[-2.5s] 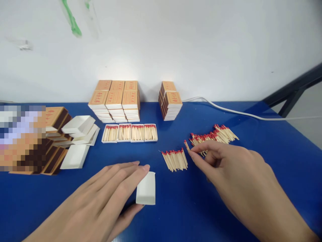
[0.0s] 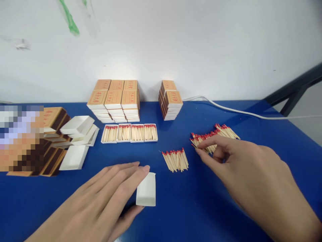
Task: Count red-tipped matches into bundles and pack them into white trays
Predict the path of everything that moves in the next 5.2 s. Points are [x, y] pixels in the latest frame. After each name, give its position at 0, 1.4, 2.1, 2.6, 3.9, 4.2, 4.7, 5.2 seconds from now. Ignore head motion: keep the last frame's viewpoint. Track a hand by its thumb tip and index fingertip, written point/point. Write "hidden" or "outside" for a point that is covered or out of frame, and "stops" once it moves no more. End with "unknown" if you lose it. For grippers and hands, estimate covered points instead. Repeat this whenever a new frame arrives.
red-tipped match: hidden [191, 147] [185, 151] hidden hidden hidden hidden hidden
right hand: [201, 149]/[199, 148] [198, 147]/[195, 148] [188, 150]/[191, 159] [193, 152]/[198, 159] [191, 157]/[196, 166] [192, 154]/[190, 161] [205, 152]/[203, 154] [206, 154]/[204, 156]

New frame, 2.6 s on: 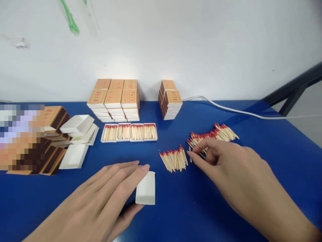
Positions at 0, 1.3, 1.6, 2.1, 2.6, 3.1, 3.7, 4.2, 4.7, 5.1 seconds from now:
red-tipped match: hidden hidden hidden hidden [197, 151] [194, 154] [189, 157] hidden hidden hidden
red-tipped match: hidden hidden hidden hidden hidden hidden hidden [192, 144] [185, 155] hidden
left hand: [139, 199]/[146, 170] [138, 199]/[147, 171] [138, 200]/[147, 170] [137, 202]/[147, 172] [139, 201]/[146, 171] [139, 201]/[147, 171] [138, 199]/[150, 170] [137, 200]/[153, 169] stops
right hand: [193, 151]/[198, 158] [191, 156]/[196, 166] [192, 153]/[189, 160] [205, 152]/[203, 154] [206, 153]/[204, 156] [202, 155]/[201, 159] [202, 151]/[197, 152] [199, 147]/[197, 148] [191, 152]/[190, 159] [201, 147]/[196, 147]

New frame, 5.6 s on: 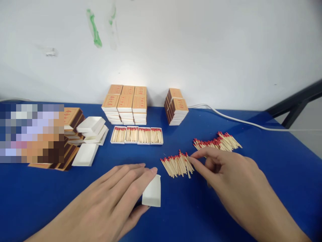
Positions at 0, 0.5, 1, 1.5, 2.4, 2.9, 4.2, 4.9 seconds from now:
red-tipped match: hidden hidden [198, 148] [191, 152] hidden hidden hidden hidden
red-tipped match: hidden hidden hidden hidden hidden [201, 149] [196, 150] [188, 160]
left hand: [142, 196]/[161, 171] [141, 197]/[156, 173] [142, 197]/[156, 174] [145, 197]/[155, 174] [143, 198]/[158, 172] [142, 197]/[156, 174] stops
right hand: [195, 157]/[193, 163] [202, 152]/[198, 149] [203, 153]/[198, 148] [201, 156]/[200, 161] [208, 152]/[206, 156] [209, 152]/[206, 157] [206, 157]/[201, 156] [207, 152]/[203, 156]

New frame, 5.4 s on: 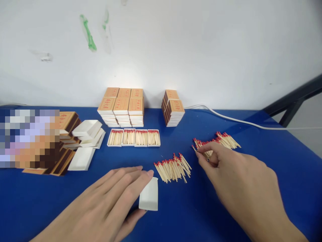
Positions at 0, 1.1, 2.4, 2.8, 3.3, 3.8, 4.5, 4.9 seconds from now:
red-tipped match: [195, 151] [191, 163] hidden hidden hidden hidden hidden hidden
left hand: [142, 204]/[150, 178] [143, 200]/[151, 176] [140, 201]/[151, 176] [143, 205]/[148, 174] [140, 202]/[149, 175] [143, 203]/[148, 175] [148, 218]/[146, 174] [147, 210]/[145, 177]
right hand: [204, 152]/[203, 158] [195, 162]/[199, 170] [177, 162]/[190, 164] [158, 170]/[182, 162] [172, 165]/[185, 162] [176, 164]/[191, 172] [179, 160]/[184, 171] [179, 160]/[183, 169]

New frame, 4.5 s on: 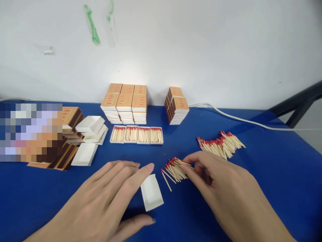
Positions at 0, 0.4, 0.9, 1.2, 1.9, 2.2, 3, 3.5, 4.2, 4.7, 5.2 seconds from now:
white matchbox tray: [151, 193] [153, 193] [154, 198] [154, 199] [153, 195] [155, 199] [154, 198] [157, 199] stops
bundle of red-tipped matches: [183, 165] [183, 164] [148, 207] [150, 198] [153, 191] [155, 195] [152, 194] [157, 196] [154, 196] [155, 196] [156, 198]
left hand: [151, 214]/[148, 171] [149, 206]/[148, 174] [145, 196]/[153, 184] [148, 198]/[148, 191] [144, 195]/[147, 189] [147, 198]/[152, 192] [146, 200]/[151, 193] [146, 200]/[151, 188] [147, 198]/[152, 193] [147, 199]/[152, 192] [144, 201]/[152, 192]
right hand: [183, 158]/[187, 170] [183, 158]/[186, 167] [151, 205]/[152, 204] [153, 197]/[151, 197] [161, 193]/[157, 190] [161, 193]/[157, 203] [158, 196]/[161, 204] [164, 195]/[168, 204] [157, 195]/[168, 201] [151, 195]/[169, 201] [176, 166]/[185, 157]

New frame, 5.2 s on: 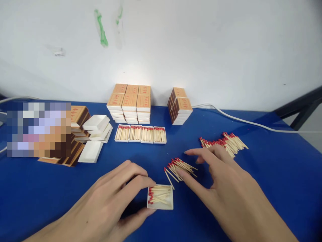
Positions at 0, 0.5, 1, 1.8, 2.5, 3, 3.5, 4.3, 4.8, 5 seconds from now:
white matchbox tray: [160, 197] [160, 197] [159, 194] [159, 196] [157, 188] [157, 186] [157, 191] stops
bundle of red-tipped matches: [159, 195] [159, 195] [158, 192] [153, 191] [157, 185] [156, 185] [156, 189] stops
small bunch of red-tipped matches: [184, 167] [184, 166] [181, 164] [152, 200] [157, 188] [156, 188] [157, 192] stops
left hand: [147, 198]/[155, 189] [149, 198]/[155, 188] [145, 195]/[152, 184] [150, 195]/[153, 190] [148, 191]/[155, 183] [147, 188]/[153, 182] [146, 191]/[152, 183] stops
right hand: [179, 165]/[188, 157] [185, 161]/[189, 169] [181, 162]/[184, 169] [154, 199]/[156, 202] [168, 187]/[161, 187] [180, 165]/[177, 165] [173, 167]/[184, 158] [195, 154]/[198, 158] [182, 160]/[186, 167] [183, 162]/[186, 170]

